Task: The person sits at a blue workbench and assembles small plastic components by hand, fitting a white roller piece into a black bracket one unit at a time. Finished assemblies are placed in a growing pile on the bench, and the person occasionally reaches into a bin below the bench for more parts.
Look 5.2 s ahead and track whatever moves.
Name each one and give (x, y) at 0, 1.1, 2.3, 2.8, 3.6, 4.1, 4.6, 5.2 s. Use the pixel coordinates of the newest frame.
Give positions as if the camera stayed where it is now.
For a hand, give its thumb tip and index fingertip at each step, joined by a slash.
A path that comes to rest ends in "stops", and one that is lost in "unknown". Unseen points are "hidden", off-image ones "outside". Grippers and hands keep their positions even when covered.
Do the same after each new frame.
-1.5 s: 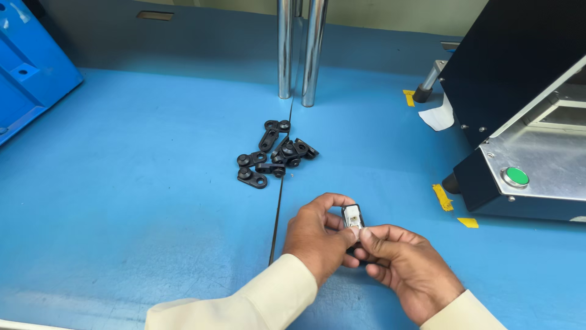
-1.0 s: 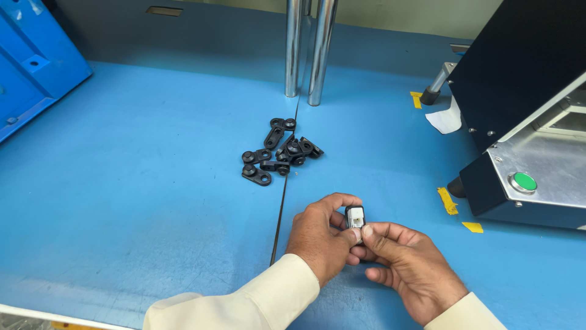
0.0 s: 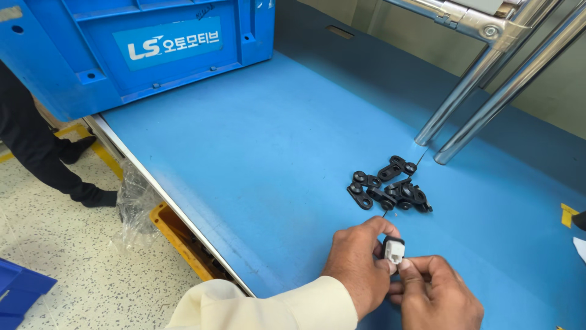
black bracket with white insert: (394, 251) (383, 232) (445, 254) (458, 263) (460, 277) (461, 277) (469, 295) (458, 287)
left hand: (387, 262)/(394, 242) (388, 226)/(369, 206) (450, 255)/(444, 257) (466, 269)/(452, 256) (475, 286)/(459, 278) (479, 278)/(458, 280) (481, 298)/(461, 292) (483, 294)/(460, 300)
right hand: (406, 265)/(404, 273) (405, 243)/(399, 243) (462, 264)/(450, 267) (468, 278)/(461, 276) (482, 287)/(469, 290) (483, 292)/(477, 292) (498, 285)/(484, 285) (478, 288)/(463, 297)

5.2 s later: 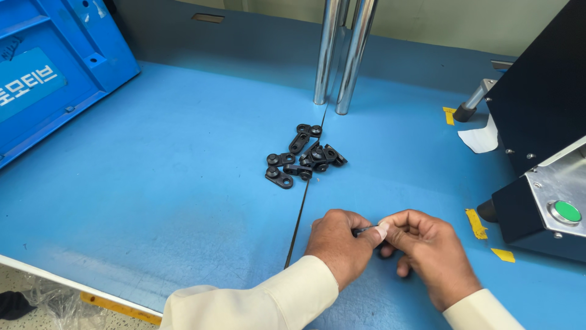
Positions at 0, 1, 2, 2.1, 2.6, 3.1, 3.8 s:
black bracket with white insert: (368, 230) (373, 229) (378, 222) (378, 222) (373, 222) (374, 228) (366, 223)
left hand: (382, 230)/(371, 241) (370, 220)/(370, 227) (377, 224)/(367, 216) (379, 224)/(373, 221) (375, 221)/(372, 227) (362, 225)/(363, 220) (353, 222)/(355, 219)
right hand: (384, 222)/(378, 234) (388, 223)/(381, 222) (392, 232)/(382, 239) (387, 230)/(376, 235) (379, 234)/(374, 236) (397, 237)/(386, 232) (403, 228)/(389, 227)

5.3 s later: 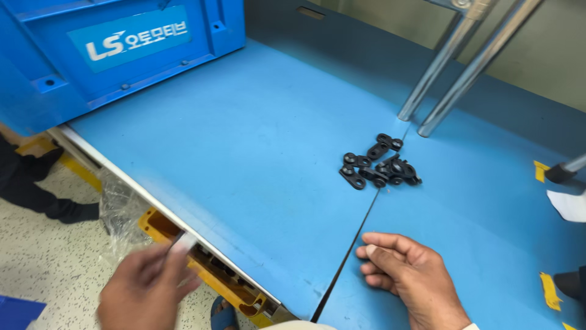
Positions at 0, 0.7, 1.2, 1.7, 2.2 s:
left hand: (182, 251)/(181, 249) (252, 312)/(244, 320) (424, 262)/(435, 236) (404, 231)/(417, 169) (475, 234)/(469, 198)
right hand: (370, 242)/(363, 241) (406, 269)/(399, 263) outside outside outside

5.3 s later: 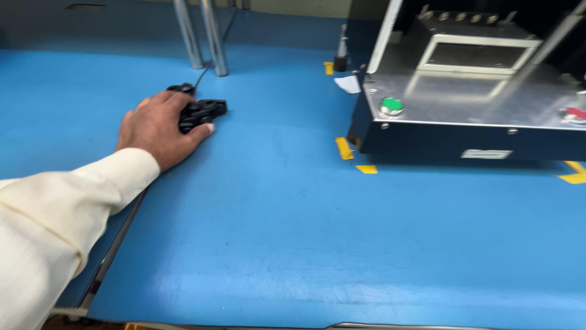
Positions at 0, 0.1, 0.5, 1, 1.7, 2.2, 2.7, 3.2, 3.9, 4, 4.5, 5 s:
black oval bracket: hidden hidden hidden hidden (72, 102) (72, 102) (58, 100) (90, 109) (108, 131) (108, 131) (115, 133) (135, 142)
bunch of white plastic pieces: hidden hidden hidden (297, 144) (268, 138) stops
white piece with metal tab: hidden hidden hidden hidden hidden hidden hidden (195, 116) (171, 152) (165, 151) (173, 147) (165, 138)
left hand: (209, 129)/(190, 104) (207, 127)/(189, 102) (191, 118)/(173, 91) (118, 123)/(84, 66) (87, 107)/(67, 72) (85, 115)/(78, 85) (62, 110)/(60, 85) (83, 97)/(98, 120) (96, 131)/(109, 126) (96, 130)/(107, 125) (107, 131)/(110, 130) (128, 136)/(129, 141)

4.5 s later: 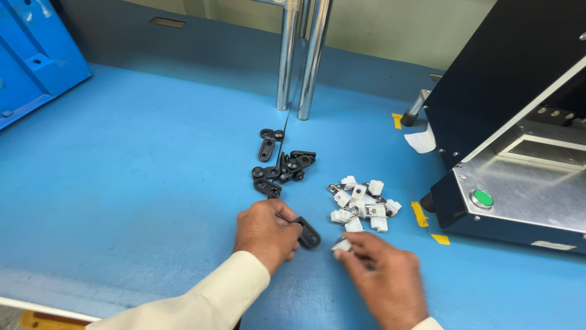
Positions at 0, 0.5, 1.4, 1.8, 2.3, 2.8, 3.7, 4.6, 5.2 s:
black oval bracket: (305, 233) (329, 249) (325, 237) (330, 241) (331, 243) (325, 241) (306, 248) stops
white piece with metal tab: (342, 245) (338, 238) (331, 235) (336, 234) (334, 237) (323, 239) (306, 245) (307, 244) (306, 239)
left hand: (296, 229)/(295, 225) (319, 239)/(317, 242) (316, 230)/(319, 232) (328, 244)/(329, 223) (330, 251)/(322, 235) (326, 250)/(317, 224) (308, 255)/(301, 235) (306, 255)/(301, 233) (307, 250)/(303, 223)
right hand: (338, 254)/(348, 233) (336, 242)/(348, 228) (326, 238)/(333, 220) (336, 228)/(339, 228) (333, 230)/(338, 230) (333, 234)/(332, 244) (315, 236)/(313, 251) (319, 238)/(314, 247) (317, 244)/(312, 254)

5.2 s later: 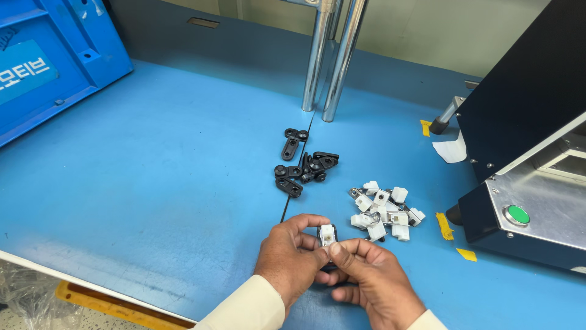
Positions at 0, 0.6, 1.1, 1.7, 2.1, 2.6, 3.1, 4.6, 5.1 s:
black oval bracket: (327, 244) (323, 231) (324, 229) (331, 236) (335, 232) (330, 228) (325, 228) (319, 239) (314, 221)
white piece with metal tab: (327, 239) (323, 230) (323, 228) (331, 236) (333, 233) (331, 229) (324, 231) (322, 243) (314, 221)
left hand: (328, 250)/(325, 223) (327, 238)/(319, 218) (329, 236)/(319, 219) (335, 231)/(324, 226) (340, 233)/(327, 223) (330, 227)/(325, 229) (328, 232)/(317, 225) (327, 241)/(313, 244) (317, 224)/(310, 233)
right hand: (337, 246)/(332, 256) (338, 245)/(339, 241) (340, 238)/(339, 237) (351, 236)/(346, 243) (352, 230)/(348, 233) (345, 230)/(341, 239) (345, 233)/(336, 237) (329, 227)/(330, 238) (338, 201)/(326, 222)

